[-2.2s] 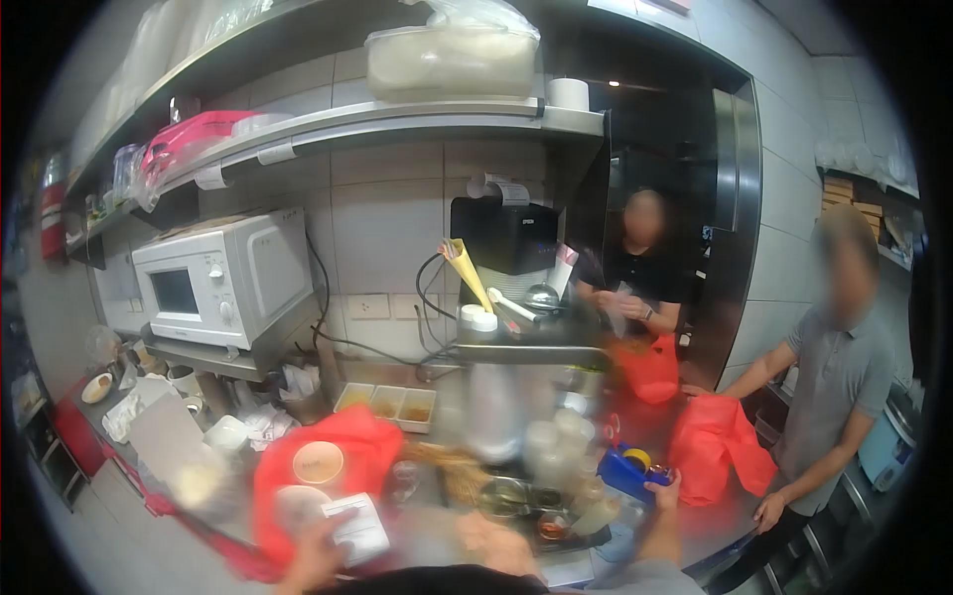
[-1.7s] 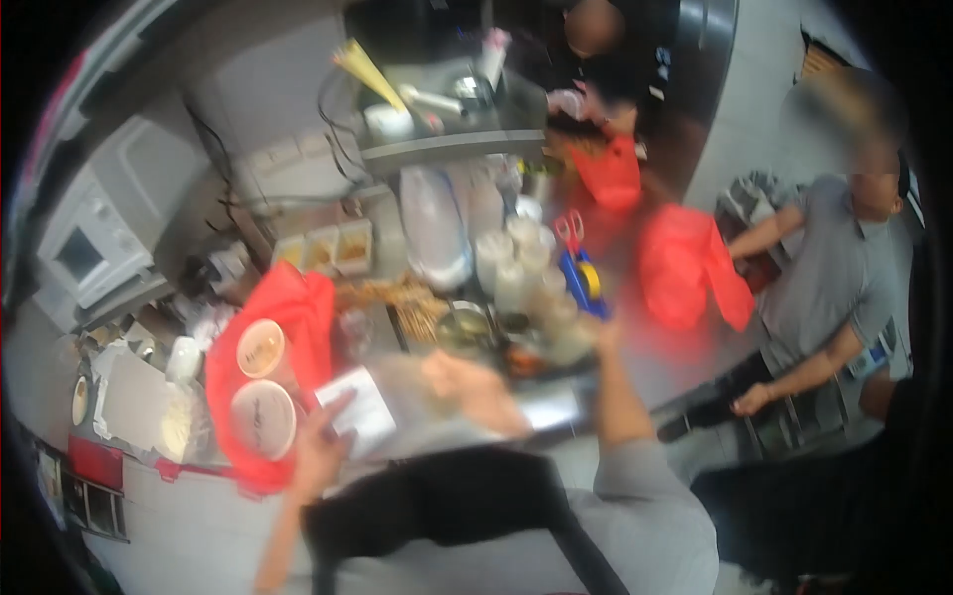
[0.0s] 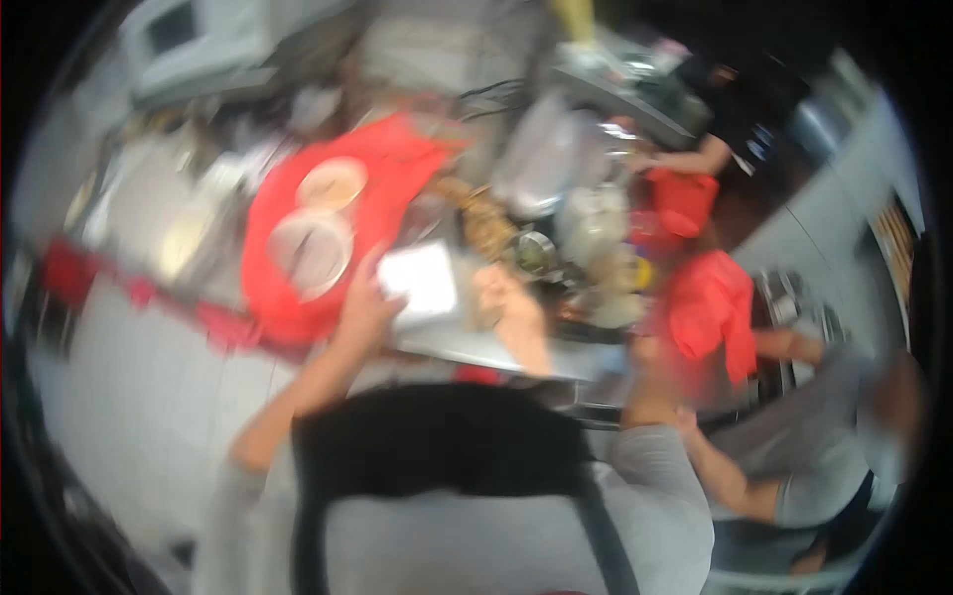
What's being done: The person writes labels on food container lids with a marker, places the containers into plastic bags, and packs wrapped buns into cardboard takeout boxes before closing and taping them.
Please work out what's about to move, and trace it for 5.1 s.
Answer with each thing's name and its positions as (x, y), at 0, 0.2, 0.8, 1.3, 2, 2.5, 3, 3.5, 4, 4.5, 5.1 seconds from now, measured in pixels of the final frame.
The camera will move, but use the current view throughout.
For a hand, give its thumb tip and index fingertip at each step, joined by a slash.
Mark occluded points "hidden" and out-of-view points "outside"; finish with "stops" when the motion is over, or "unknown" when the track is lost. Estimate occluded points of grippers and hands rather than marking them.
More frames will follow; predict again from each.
white paper receipt: (417, 284) (430, 284) (436, 274) (350, 190) stops
red plastic bag with round food tubs: (328, 226) (328, 226) (328, 226) (328, 226) (329, 230) (299, 230) (289, 232) (309, 224) stops
white cardboard takeout box: (161, 216) (161, 216) (161, 216) (161, 216) (161, 216) (161, 216) (163, 223) (193, 227) (200, 219) (190, 214) (191, 214)
large white bun in plastic wrap: (182, 245) (182, 245) (182, 245) (182, 245) (182, 245) (182, 245) (180, 243) (194, 262) (203, 262) (195, 256) (193, 251)
left hand: (398, 305)/(385, 249) (414, 311)/(412, 253) (426, 303)/(405, 228) (325, 191)/(325, 160) (265, 225)/(272, 212) (224, 203)/(230, 191) (168, 265)/(152, 276) (154, 282)/(154, 271) (184, 224)/(187, 220) (187, 206)/(188, 201) (190, 197)/(189, 193)
right hand: (633, 333)/(634, 339) (695, 303)/(692, 299) (432, 266)/(466, 218) (352, 180)/(358, 153) (450, 199)/(457, 182) (248, 221)/(244, 204) (240, 181)/(246, 171) (168, 285)/(158, 266) (193, 217)/(208, 206) (201, 205)/(196, 200) (214, 180)/(209, 179)

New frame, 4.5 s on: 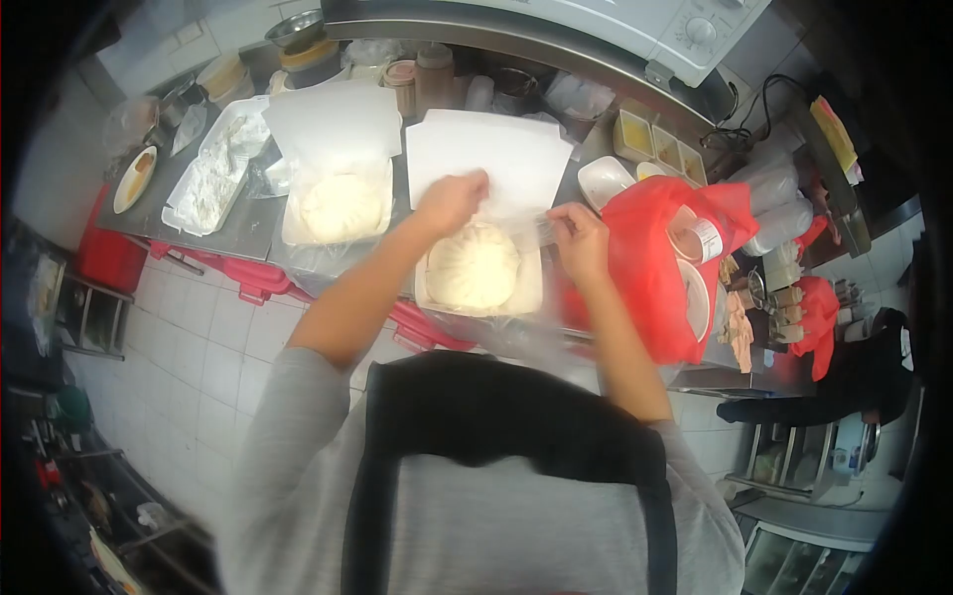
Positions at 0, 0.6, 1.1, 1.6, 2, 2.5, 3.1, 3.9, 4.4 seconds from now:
white cardboard takeout box: (484, 216) (495, 218) (492, 207) (496, 209) (506, 210) (492, 209) (488, 214) stops
left hand: (479, 203)/(477, 195) (503, 196)/(496, 188) (472, 155)/(461, 150) (447, 169)/(437, 151) (433, 194)/(441, 169) (433, 227)/(446, 227) (423, 285)/(429, 281) (457, 321)/(467, 297) (430, 249)/(408, 214)
right hand: (557, 222)/(551, 215) (578, 193)/(569, 189) (462, 230)/(453, 217) (464, 234)/(461, 226) (546, 215)/(557, 181) (527, 230)/(546, 196) (530, 274)/(529, 273) (532, 272)/(540, 262) (532, 203)/(541, 202)

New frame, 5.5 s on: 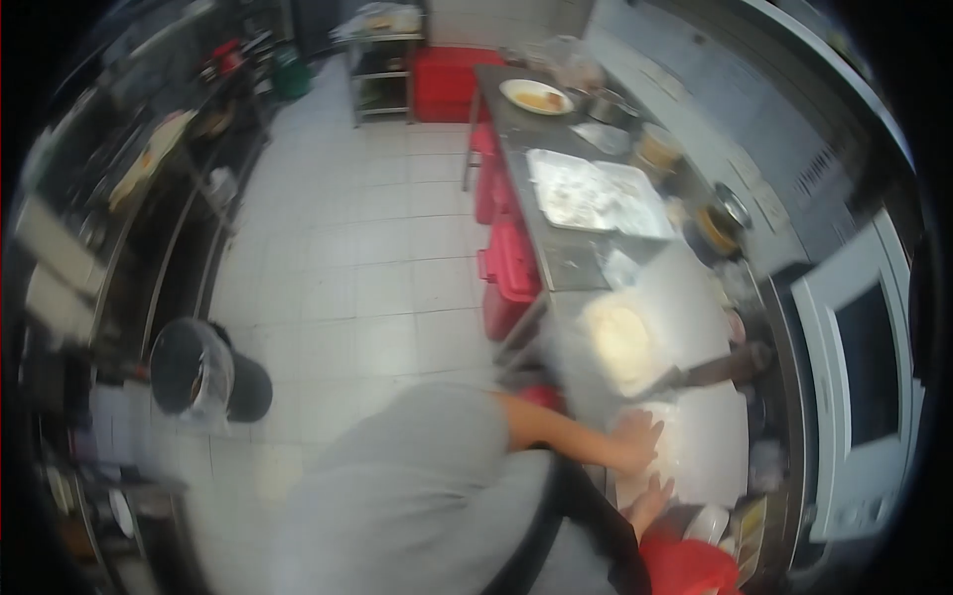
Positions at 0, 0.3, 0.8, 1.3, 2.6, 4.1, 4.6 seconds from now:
white cardboard takeout box: (682, 449) (687, 447) (680, 473) (639, 485) (679, 490) (689, 483) (691, 494)
large white bun in plastic wrap: (640, 454) (637, 459) (627, 487) (619, 480) (641, 496) stops
left hand: (650, 457)/(658, 424) (665, 452)/(658, 423) (654, 480)/(646, 459) (657, 452)/(646, 452) (663, 463)/(686, 444) (721, 429)/(730, 422) (705, 427)/(712, 410)
right hand: (655, 474)/(670, 476) (661, 459)/(651, 453) (645, 498)/(642, 492) (653, 486)/(646, 492) (672, 502)/(693, 495) (739, 509)/(740, 498) (743, 476)/(774, 470)

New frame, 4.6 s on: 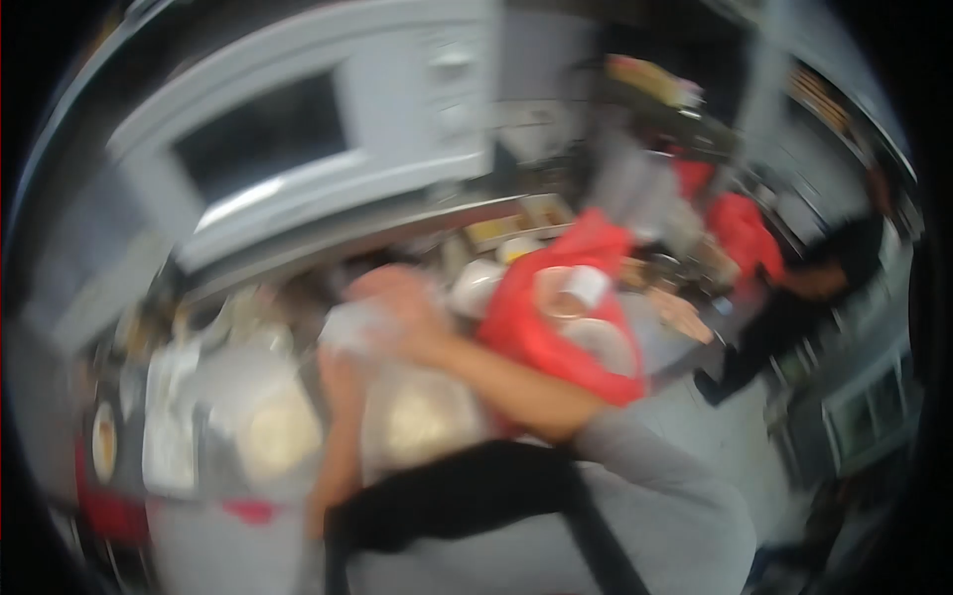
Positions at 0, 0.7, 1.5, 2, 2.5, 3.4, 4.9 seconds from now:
white cardboard takeout box: (405, 379) (406, 381) (400, 388) (390, 389) (388, 394) (402, 425) (706, 449)
left hand: (344, 352)/(329, 341) (333, 368)/(328, 358) (346, 389)/(346, 395) (314, 350)/(290, 325) (321, 347)/(325, 336) (387, 477)/(381, 465) (694, 478)/(671, 445)
right hand: (368, 337)/(359, 293) (327, 357)/(326, 355) (319, 351)/(318, 344) (455, 275)/(444, 262) (407, 307)/(399, 296) (472, 426)/(465, 419) (732, 453)/(727, 436)

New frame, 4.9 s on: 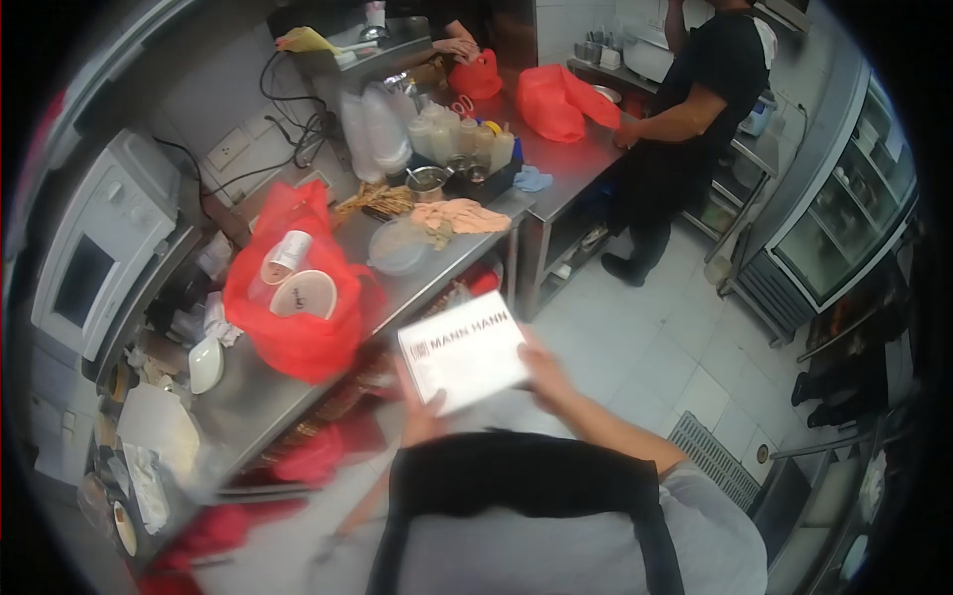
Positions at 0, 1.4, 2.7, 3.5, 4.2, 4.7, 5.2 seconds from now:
white cardboard takeout box: (463, 354) (474, 205) (462, 149) (474, 140) (475, 177) (479, 172) (472, 163)
left hand: (443, 392)/(403, 361) (515, 228)/(488, 229) (491, 178)/(473, 169) (525, 165)/(460, 177) (505, 186)/(455, 208) (506, 180)/(457, 199) (499, 174)/(445, 197)
right hand: (519, 349)/(515, 329) (504, 134)/(505, 141) (506, 138)/(494, 131) (490, 122)/(470, 134) (503, 133)/(508, 143) (520, 138)/(519, 143) (525, 104)/(516, 100)

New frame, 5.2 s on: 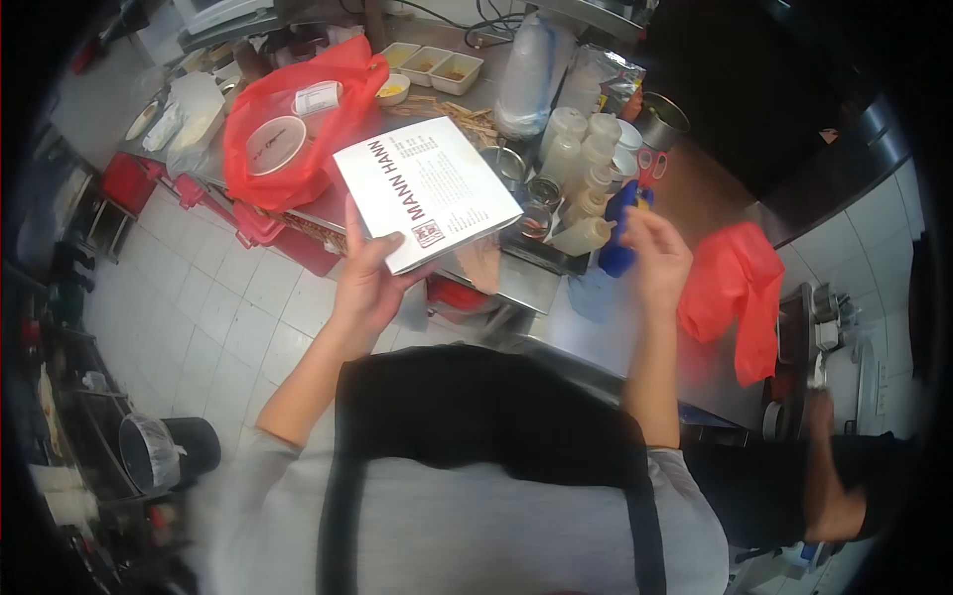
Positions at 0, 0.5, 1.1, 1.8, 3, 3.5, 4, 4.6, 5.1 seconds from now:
white cardboard takeout box: (426, 193) (420, 188) (392, 197) (374, 188) (408, 264) (442, 170) (372, 238) (392, 242) (370, 250)
left hand: (401, 237)/(362, 193) (394, 231)/(361, 192) (373, 236)/(342, 212) (375, 240)/(322, 211) (330, 242)/(372, 213) (351, 215)/(351, 187) (350, 271)/(354, 257) (370, 279)/(373, 259) (357, 287)/(340, 265)
right hand: (630, 222)/(631, 206) (461, 242)/(470, 225) (445, 235)/(450, 212) (430, 244)/(419, 230) (498, 162)/(434, 193) (482, 199)/(474, 176) (652, 211)/(664, 215) (628, 265)/(624, 271) (627, 260)/(630, 244)

